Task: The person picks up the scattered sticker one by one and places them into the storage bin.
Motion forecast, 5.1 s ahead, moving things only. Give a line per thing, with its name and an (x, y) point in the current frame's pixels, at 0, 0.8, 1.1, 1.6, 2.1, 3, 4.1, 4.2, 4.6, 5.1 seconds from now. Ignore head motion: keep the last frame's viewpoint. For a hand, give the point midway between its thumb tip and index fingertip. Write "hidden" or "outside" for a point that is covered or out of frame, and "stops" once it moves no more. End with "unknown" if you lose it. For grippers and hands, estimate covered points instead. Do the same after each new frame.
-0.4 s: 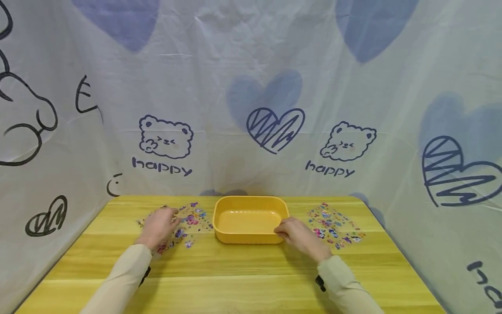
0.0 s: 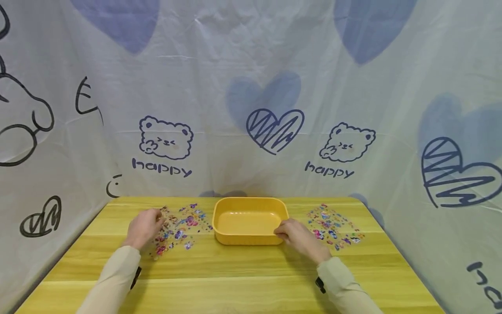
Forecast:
clear sticker sheet with brown figures: (163, 216) (163, 216) (163, 216) (158, 217) (160, 217) (158, 214) (149, 207) (150, 205) (160, 201) (176, 198)
left hand: (166, 219) (143, 222) (144, 223) (146, 221) (149, 223) (148, 220) (134, 208) (134, 207) (144, 204) (158, 200)

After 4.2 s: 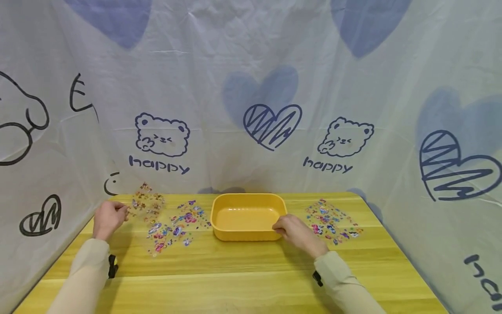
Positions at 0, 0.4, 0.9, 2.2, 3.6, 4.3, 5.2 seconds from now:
clear sticker sheet with brown figures: (147, 203) (157, 199) (173, 196) (228, 208) (255, 218) stops
left hand: (132, 205) (142, 202) (156, 197) (214, 202) (239, 217) (241, 219) (232, 211)

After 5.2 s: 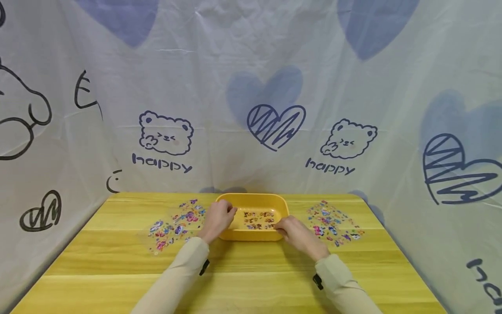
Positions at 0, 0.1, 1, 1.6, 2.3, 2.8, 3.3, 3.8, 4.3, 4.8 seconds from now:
left hand: (234, 210) (232, 210) (214, 210) (192, 216) (169, 223) (149, 233) stops

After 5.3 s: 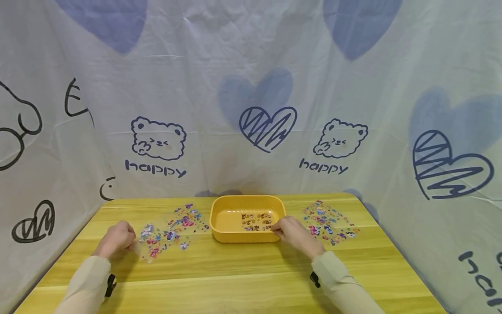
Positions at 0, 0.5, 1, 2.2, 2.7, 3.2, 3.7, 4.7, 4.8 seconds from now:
clear sticker sheet with blue and pink figures: (155, 240) (148, 241) (154, 222) (197, 202) (215, 203) (233, 209) (248, 215) (256, 219) (256, 220)
left hand: (137, 234) (129, 230) (136, 209) (177, 191) (196, 192) (217, 193) (233, 197) (247, 206) (246, 207)

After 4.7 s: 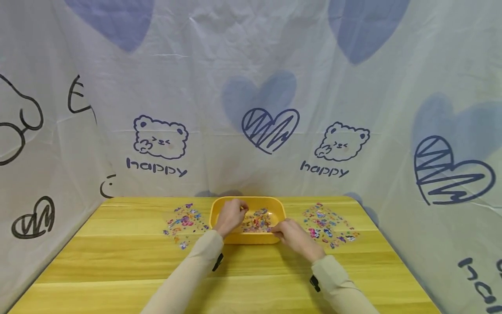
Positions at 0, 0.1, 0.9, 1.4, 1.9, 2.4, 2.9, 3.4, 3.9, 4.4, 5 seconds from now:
left hand: (247, 207) (247, 208) (241, 208) (233, 207) (220, 207) (205, 206) (186, 206) (177, 210) (174, 215) (171, 218) (166, 214)

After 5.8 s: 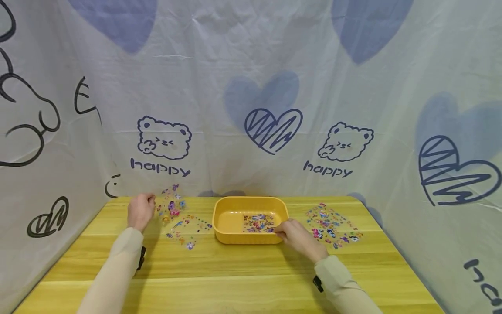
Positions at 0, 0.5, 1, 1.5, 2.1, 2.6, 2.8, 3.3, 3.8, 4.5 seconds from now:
clear sticker sheet with pink and purple figures: (170, 204) (168, 200) (179, 195) (194, 192) (226, 192) (243, 203) (249, 210) (254, 219) (255, 223) (257, 223)
left hand: (159, 195) (152, 191) (163, 188) (177, 180) (210, 181) (228, 189) (234, 194) (239, 205) (236, 208) (232, 207)

